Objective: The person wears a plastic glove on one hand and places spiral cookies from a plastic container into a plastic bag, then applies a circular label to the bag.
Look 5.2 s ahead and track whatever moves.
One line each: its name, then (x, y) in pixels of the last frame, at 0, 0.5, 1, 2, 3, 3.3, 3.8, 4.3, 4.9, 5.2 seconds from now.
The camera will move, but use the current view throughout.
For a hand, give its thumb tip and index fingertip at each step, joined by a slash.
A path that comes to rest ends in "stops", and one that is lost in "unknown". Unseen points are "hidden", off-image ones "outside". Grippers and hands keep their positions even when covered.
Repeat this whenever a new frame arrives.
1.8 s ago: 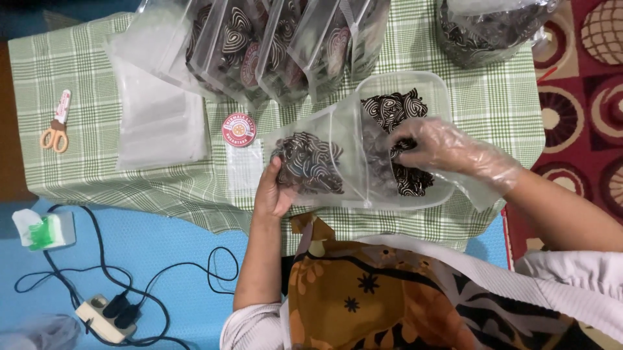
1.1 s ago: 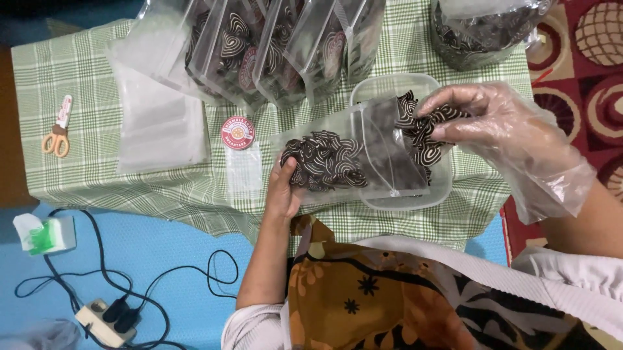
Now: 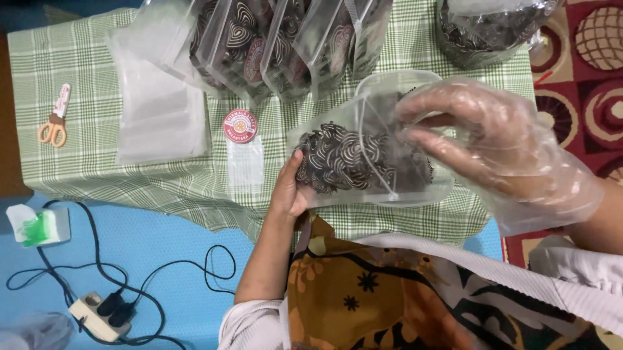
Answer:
clear zip pouch of spiral cookies: (355, 157) (318, 166) (357, 165) (365, 168) (363, 163) (361, 158) (338, 145) (321, 145) (320, 133) (356, 134)
left hand: (300, 155)/(316, 144) (288, 159)/(333, 147) (301, 160)/(303, 126) (309, 159)/(311, 159) (304, 159)/(305, 163) (305, 157)/(309, 157) (312, 161)/(292, 124) (337, 163)/(309, 118) (306, 151)/(288, 105) (344, 187)/(307, 114)
right hand: (412, 137)/(406, 106) (435, 147)/(408, 138) (421, 165)/(388, 166) (418, 186)/(387, 163) (424, 190)/(387, 169) (409, 173)/(390, 145) (352, 177)/(333, 143) (336, 157)/(338, 143) (357, 129)/(355, 132) (412, 114)/(402, 117)

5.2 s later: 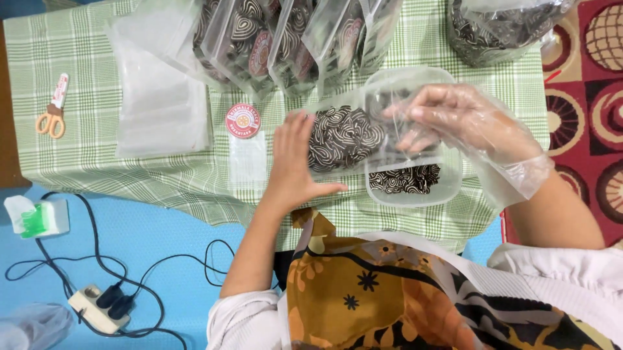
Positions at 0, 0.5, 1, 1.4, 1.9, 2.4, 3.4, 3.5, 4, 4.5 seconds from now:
clear zip pouch of spiral cookies: (358, 134) (371, 139) (365, 164) (372, 161) (355, 139) (360, 139) (340, 132) (304, 130) (345, 148) (368, 147)
left hand: (344, 188)/(309, 113) (331, 180)/(326, 108) (319, 199)/(329, 121) (328, 203)/(332, 127) (335, 187)/(313, 126) (354, 181)/(324, 116) (341, 183)/(321, 126) (339, 179)/(320, 135) (354, 206)/(319, 116) (366, 186)/(348, 111)
right hand: (416, 116)/(406, 118) (443, 137)/(424, 141) (409, 188)/(372, 168) (409, 182)/(413, 144) (432, 105)/(419, 94) (379, 115)/(377, 108) (417, 120)/(412, 103) (419, 120)/(416, 103) (427, 129)/(418, 112) (388, 151)/(399, 154)

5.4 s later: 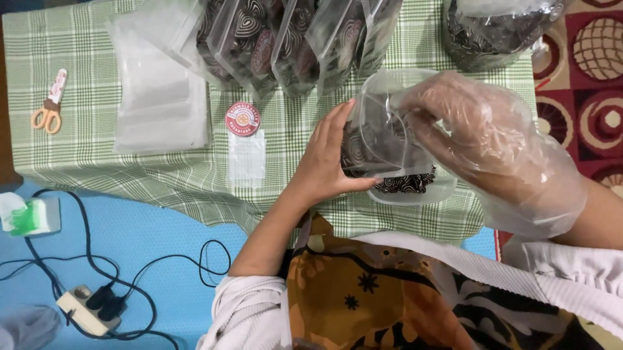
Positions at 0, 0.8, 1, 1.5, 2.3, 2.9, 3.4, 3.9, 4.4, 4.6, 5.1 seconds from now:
clear zip pouch of spiral cookies: (380, 136) (350, 157) (354, 160) (349, 156) (353, 173) (344, 173) (345, 164) (352, 156) (352, 137) (354, 127) (333, 132)
left hand: (381, 184)/(352, 101) (283, 146)/(288, 150) (284, 131)/(288, 147) (275, 127)/(279, 142) (288, 160)/(287, 148) (284, 170)/(281, 140) (281, 153)/(282, 138) (291, 151)/(299, 136) (317, 147)/(292, 125) (357, 185)/(314, 111) (353, 173)/(301, 94)
right hand: (412, 118)/(401, 103) (425, 161)/(389, 162) (396, 180)/(370, 164) (401, 177)/(395, 154) (397, 191)/(380, 185) (410, 196)/(388, 179) (416, 175)/(401, 168) (421, 193)/(412, 187) (401, 153)/(381, 112) (373, 138)/(351, 99) (435, 85)/(424, 70)

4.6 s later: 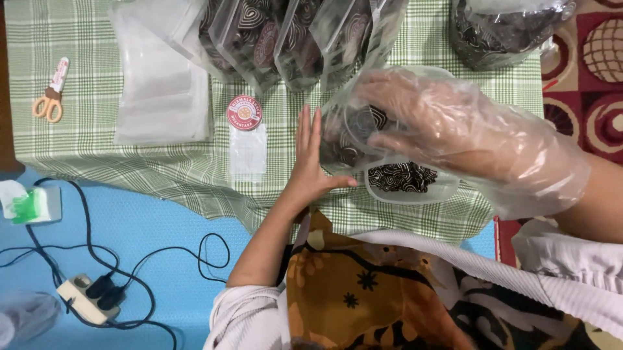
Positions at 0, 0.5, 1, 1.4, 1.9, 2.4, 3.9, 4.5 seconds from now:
clear zip pouch of spiral cookies: (358, 126) (342, 128) (353, 128) (352, 128) (351, 134) (335, 153) (330, 132) (340, 138)
left hand: (358, 185)/(317, 108) (354, 173)/(305, 91) (367, 170)/(329, 88) (372, 183)/(328, 87) (352, 180)/(323, 94) (345, 179)/(292, 110) (337, 164)/(317, 119) (349, 160)/(334, 129)
right hand: (378, 137)/(357, 98) (442, 86)/(432, 70) (405, 124)/(391, 113) (382, 98)/(386, 96) (406, 111)/(399, 111) (413, 140)/(414, 137) (417, 90)/(417, 93) (405, 113)/(405, 108)

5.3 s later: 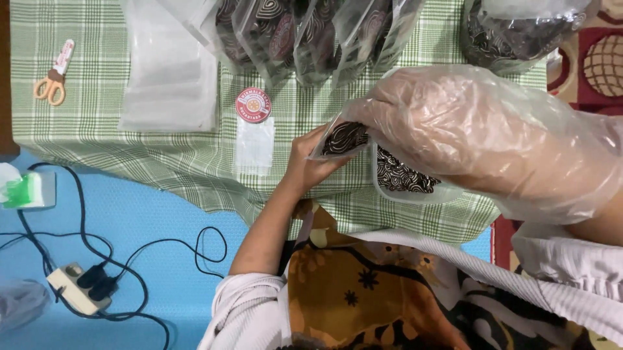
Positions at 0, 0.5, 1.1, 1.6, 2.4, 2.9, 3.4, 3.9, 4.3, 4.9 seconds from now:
clear zip pouch of spiral cookies: (343, 136) (342, 134) (340, 126) (327, 122) (350, 129) (358, 124) stops
round red label: (253, 105) (253, 105) (253, 105) (253, 105) (253, 105) (253, 105) (253, 105) (255, 94) (257, 96) (260, 120)
small clear plastic sleeve: (255, 145) (255, 145) (255, 145) (255, 145) (255, 145) (255, 145) (241, 137) (263, 120) (267, 110) (264, 136)
left hand: (356, 151)/(347, 122) (356, 148)/(345, 117) (348, 160)/(336, 128) (345, 163)/(325, 136) (351, 163)/(333, 122) (262, 154)/(259, 135) (221, 144)/(212, 139) (248, 109)/(242, 108) (244, 109)/(239, 108) (242, 127)/(235, 127)
right hand: (404, 120)/(377, 98) (396, 118)/(364, 100) (434, 113)/(427, 92) (420, 105)/(414, 91) (406, 119)/(403, 103) (435, 108)/(436, 90) (418, 148)/(421, 134) (418, 154)/(412, 140) stops

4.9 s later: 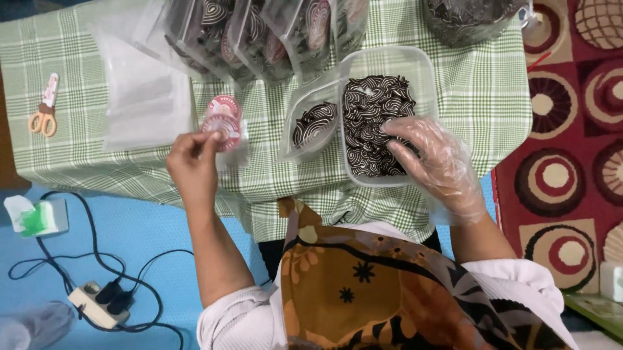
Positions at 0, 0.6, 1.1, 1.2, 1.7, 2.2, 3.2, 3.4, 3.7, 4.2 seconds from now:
clear zip pouch of spiral cookies: (311, 121) (311, 121) (311, 121) (311, 121) (311, 121) (311, 121) (311, 121) (311, 121) (311, 121) (316, 136)
round red label: (221, 132) (348, 201) (423, 212) (421, 199) (455, 156) (470, 128) (418, 164) (412, 165) (419, 175) (323, 123)
small clear plastic sleeve: (232, 146) (348, 208) (411, 190) (415, 187) (411, 166) (435, 185) (424, 166) (418, 167) (421, 175) (306, 120)
left hand: (223, 137)/(216, 139) (342, 201)/(342, 199) (368, 196)/(376, 171) (375, 193)/(380, 167) (380, 161)/(379, 152) (410, 174)/(413, 170) (410, 171)/(407, 163) (408, 172)/(407, 163) (390, 202)/(385, 176) (302, 168)/(301, 168)
right hand: (393, 144)/(383, 133) (370, 190)/(360, 177) (430, 200)/(427, 198) (423, 200)/(419, 199) (457, 160)/(456, 154) (469, 137)/(481, 120) (433, 168)/(417, 157) (425, 178)/(418, 160) (449, 170)/(439, 148) (380, 88)/(358, 85)

